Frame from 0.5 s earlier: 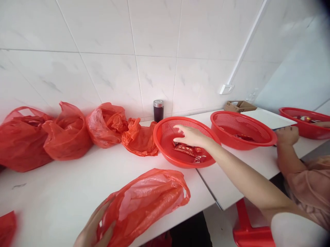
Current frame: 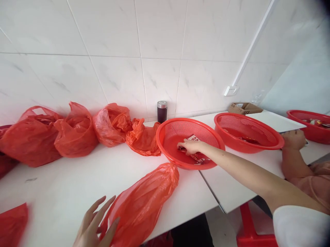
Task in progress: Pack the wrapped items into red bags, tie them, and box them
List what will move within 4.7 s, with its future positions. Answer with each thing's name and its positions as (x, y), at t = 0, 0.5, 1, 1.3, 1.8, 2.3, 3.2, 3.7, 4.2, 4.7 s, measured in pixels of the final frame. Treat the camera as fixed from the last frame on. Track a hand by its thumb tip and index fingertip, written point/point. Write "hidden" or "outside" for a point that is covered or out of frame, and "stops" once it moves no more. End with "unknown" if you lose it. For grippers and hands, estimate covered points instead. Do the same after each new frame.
red plastic bag: (145, 206) (143, 209) (143, 204) (144, 204) (151, 203) (152, 199) (149, 208) (149, 208) (143, 214) (139, 217)
bunch of red and dark wrapped candies: (184, 149) (184, 130) (170, 162) (157, 192) (157, 192) (157, 192) (157, 192) (157, 192) hidden hidden
bunch of red-and-white snack packets: (193, 139) (193, 139) (193, 139) (193, 139) (195, 144) (182, 138) (133, 224) stops
small red-and-white wrapped candies: (200, 161) (200, 161) (200, 161) (200, 161) (200, 161) (200, 161) (199, 161) (181, 171) (143, 193) (135, 200)
right hand: (187, 155)/(179, 149) (186, 133)/(180, 125) (157, 203)/(140, 212) (161, 191)/(139, 180) (196, 151)/(190, 140) (180, 151)/(177, 144) (207, 165)/(202, 162) unknown

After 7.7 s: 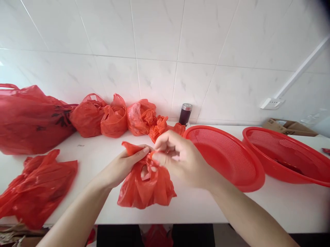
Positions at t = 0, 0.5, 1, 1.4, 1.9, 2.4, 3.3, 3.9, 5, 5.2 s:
red plastic bag: (146, 184) (153, 177) (149, 185) (142, 178) (147, 182) (149, 173) (149, 174) (149, 175) (155, 174) (156, 174)
left hand: (149, 151)/(152, 161) (138, 160)/(147, 158) (135, 167)/(140, 162) (118, 174)/(123, 174) (133, 169)/(138, 166) (138, 158)/(142, 159) (139, 158)/(141, 159) (138, 159)/(139, 167) (152, 167)/(155, 162) (150, 166)/(152, 167)
right hand: (155, 159)/(155, 154) (151, 147)/(144, 149) (157, 150)/(163, 159) (164, 150)/(168, 155) (150, 165)/(152, 162) (159, 157)/(156, 158) (160, 154)/(159, 154) (165, 153)/(159, 151) (169, 152)/(162, 148) (171, 151)/(164, 147)

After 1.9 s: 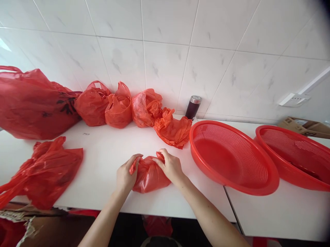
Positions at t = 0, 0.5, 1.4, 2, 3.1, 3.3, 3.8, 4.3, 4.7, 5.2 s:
red plastic bag: (151, 175) (153, 165) (152, 166) (153, 167) (159, 168) (160, 167) (156, 170) (152, 169) (154, 171) (143, 176)
left hand: (137, 161)/(142, 158) (142, 150)/(146, 151) (143, 150)/(145, 151) (142, 151)/(143, 159) (157, 160)/(160, 155) (154, 159)/(157, 160) (154, 162)/(154, 159) (148, 156)/(152, 154) (144, 161)/(149, 158) (126, 166)/(130, 169)
right hand: (155, 159)/(157, 155) (163, 150)/(161, 151) (165, 147)/(164, 148) (170, 147)/(164, 144) (175, 147)/(168, 142) (177, 145)/(169, 140) (163, 156)/(161, 144) (162, 155)/(161, 151) (176, 143)/(171, 151) (173, 146)/(173, 149)

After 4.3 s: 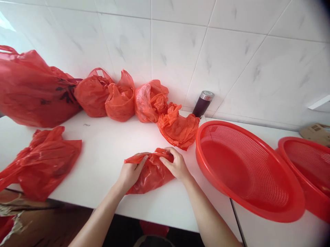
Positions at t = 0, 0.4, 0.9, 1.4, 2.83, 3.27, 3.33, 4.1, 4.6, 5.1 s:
red plastic bag: (151, 173) (153, 176) (138, 183) (132, 195) outside outside stops
red plastic bag: hidden hidden hidden hidden hidden hidden hidden (179, 136) (192, 166) (167, 166)
pile of empty red bags: (178, 128) (178, 128) (178, 128) (178, 128) (178, 128) (178, 128) (178, 128) (197, 126) (190, 128) (190, 128)
left hand: (147, 157)/(151, 154) (142, 163)/(148, 159) (121, 167)/(126, 170) (91, 168)/(86, 156) outside unknown
right hand: (163, 157)/(162, 152) (180, 146)/(173, 154) (176, 150)/(176, 152) (169, 156)/(169, 162) (165, 153)/(165, 156) (184, 145)/(182, 140) (181, 146)/(179, 141) (192, 143)/(187, 143) (208, 150)/(197, 159) unknown

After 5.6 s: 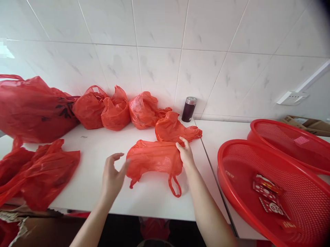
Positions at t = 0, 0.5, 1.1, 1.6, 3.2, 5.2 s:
red plastic bag: (155, 160) (159, 158) (157, 168) (140, 176) (150, 196) (164, 192)
bunch of red patterned snack packets: (269, 195) (269, 195) (269, 195) (269, 195) (227, 184) (169, 186)
left hand: (132, 161)/(127, 157) (142, 175)/(141, 168) (137, 174)/(137, 176) (104, 173)/(103, 168) (119, 185)/(123, 172) (123, 188)/(124, 171)
right hand: (177, 142)/(179, 137) (180, 142)/(183, 137) (147, 168)/(145, 169) (175, 184)/(167, 167) (232, 195)/(224, 178) unknown

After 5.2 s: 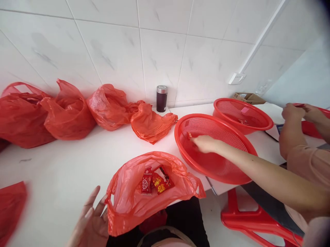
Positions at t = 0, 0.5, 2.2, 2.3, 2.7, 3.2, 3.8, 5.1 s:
red plastic bag: (152, 189) (152, 190) (103, 204) (109, 203) (108, 216) (91, 200) (116, 191) (126, 193)
left hand: (101, 208)/(99, 186) (96, 216)/(100, 200) unknown

